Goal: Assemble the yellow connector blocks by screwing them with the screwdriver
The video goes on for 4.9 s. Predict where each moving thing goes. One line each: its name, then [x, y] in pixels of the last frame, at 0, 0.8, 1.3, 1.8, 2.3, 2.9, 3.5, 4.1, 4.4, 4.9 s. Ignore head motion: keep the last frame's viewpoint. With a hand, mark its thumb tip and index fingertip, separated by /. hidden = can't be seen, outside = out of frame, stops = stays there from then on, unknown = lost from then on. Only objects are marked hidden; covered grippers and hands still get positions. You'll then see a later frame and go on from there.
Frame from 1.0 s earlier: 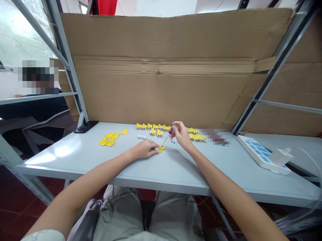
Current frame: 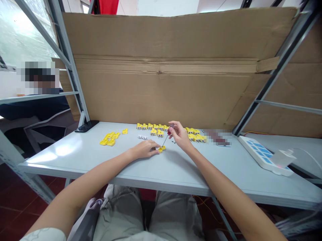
right hand: [169, 128]/[169, 124] [165, 130]/[162, 123] [163, 130]/[163, 125] [166, 128]/[164, 122] [166, 128]/[164, 123] [165, 129]/[166, 125] [165, 129]/[164, 125] [165, 129]/[165, 126] [165, 130]/[164, 123] [173, 125]/[175, 120]

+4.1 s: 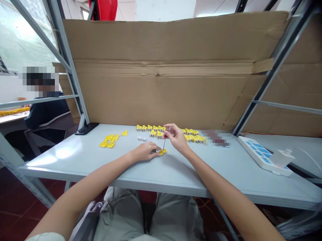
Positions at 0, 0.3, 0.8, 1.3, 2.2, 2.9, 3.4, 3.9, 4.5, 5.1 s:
screwdriver with red-purple handle: [166, 135] [165, 136] [173, 131] [177, 132] [173, 131] [168, 134] [167, 134] [167, 134] [167, 134] [169, 132]
right hand: [163, 130]/[164, 127] [164, 131]/[163, 125] [172, 126]/[174, 122] [175, 127]/[177, 124] [174, 126]/[178, 122] [167, 130]/[171, 126] [166, 131]/[170, 126] [165, 131]/[169, 126] [166, 130]/[170, 126] [169, 128]/[173, 123]

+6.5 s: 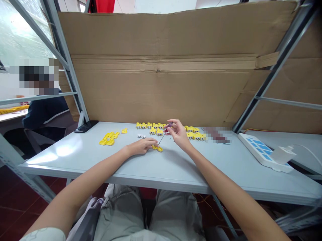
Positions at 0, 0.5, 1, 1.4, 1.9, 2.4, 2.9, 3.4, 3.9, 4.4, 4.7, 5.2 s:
left hand: [151, 147]/[159, 148] [151, 147]/[158, 148] [150, 147]/[158, 148] [151, 147]/[159, 147] [152, 147]/[159, 146] [151, 147]/[159, 147] [151, 147]/[159, 147] [152, 147]/[159, 147] [152, 147]/[160, 147] [157, 152]/[162, 150] [158, 153]/[163, 150] [159, 154]/[164, 152]
right hand: [167, 127]/[168, 122] [166, 128]/[167, 123] [165, 128]/[166, 124] [165, 128]/[166, 123] [166, 128]/[166, 123] [166, 127]/[168, 122] [165, 128]/[167, 123] [163, 131]/[162, 125] [164, 129]/[166, 123] [165, 129]/[163, 124] stops

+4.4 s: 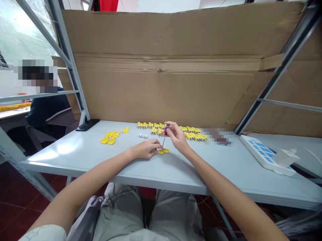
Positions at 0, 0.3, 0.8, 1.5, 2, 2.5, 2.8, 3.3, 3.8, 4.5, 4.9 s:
screwdriver with red-purple handle: [166, 133] [165, 133] [166, 134] [166, 134] [166, 134] [165, 134] [165, 134] [167, 134] [168, 134] [183, 137] [191, 146]
left hand: [158, 152]/[164, 151] [160, 153]/[164, 151] [160, 154]/[165, 152] [161, 154]/[164, 152] [161, 154]/[165, 152] [161, 154]/[164, 152] [161, 154]/[164, 152] [160, 154]/[160, 148] [160, 154]/[161, 150] [144, 132]/[145, 131] [129, 130]/[127, 132]
right hand: [167, 129]/[164, 124] [165, 129]/[163, 125] [166, 128]/[164, 125] [165, 128]/[163, 124] [167, 127]/[163, 124] [165, 129]/[162, 123] [166, 128]/[163, 125] [167, 127]/[164, 125] [165, 129]/[168, 126] [178, 130]/[179, 127] [183, 141]/[185, 141]

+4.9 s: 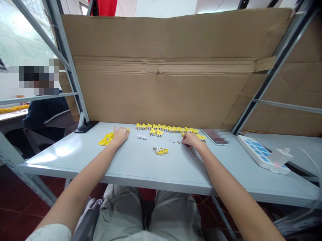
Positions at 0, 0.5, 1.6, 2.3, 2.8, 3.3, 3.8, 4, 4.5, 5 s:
screwdriver with red-purple handle: [189, 147] [189, 149] [189, 149] [189, 149] [188, 146] [186, 130] [184, 131] [183, 130] [170, 130] [166, 132]
yellow connector block with metal pins: [161, 151] [161, 151] [161, 151] [156, 145] [158, 148] stops
yellow connector cover: [127, 131] [150, 137] [160, 148] [156, 143] [158, 147] stops
left hand: [128, 131]/[126, 133] [155, 139]/[155, 144] [160, 156]/[162, 147] [159, 144]/[159, 143] [159, 153]/[158, 145] [159, 153]/[158, 147] stops
right hand: [181, 142]/[183, 141] [157, 141]/[152, 139] [163, 149]/[163, 149] [156, 141]/[159, 148] [182, 142]/[182, 138] [188, 125]/[188, 120] [185, 126]/[185, 121] [186, 124]/[188, 118] [172, 124]/[176, 120] [168, 128]/[171, 123]

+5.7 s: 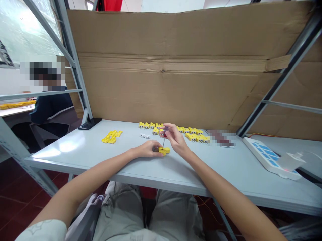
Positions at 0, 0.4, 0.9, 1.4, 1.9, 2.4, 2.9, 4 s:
screwdriver with red-purple handle: [165, 135] [167, 135] [167, 135] [167, 135] [167, 135] [167, 135] [172, 134] [191, 146]
yellow connector block with metal pins: [164, 151] [165, 153] [165, 152] [166, 153] [165, 153] [166, 153] [163, 151] [157, 137]
yellow connector cover: [164, 150] [166, 152] [166, 151] [166, 152] [165, 151] [166, 152] [164, 150] [157, 136]
left hand: [165, 156]/[163, 149] [166, 158]/[165, 151] [166, 158]/[164, 151] [166, 158]/[165, 152] [166, 158]/[164, 151] [166, 158]/[164, 151] [164, 156]/[162, 150] [157, 141]/[154, 139]
right hand: [166, 131]/[163, 126] [167, 129]/[164, 125] [166, 131]/[164, 126] [164, 131]/[164, 126] [165, 131]/[165, 125] [166, 131]/[167, 126] [171, 126]/[176, 124] [156, 141]/[157, 137]

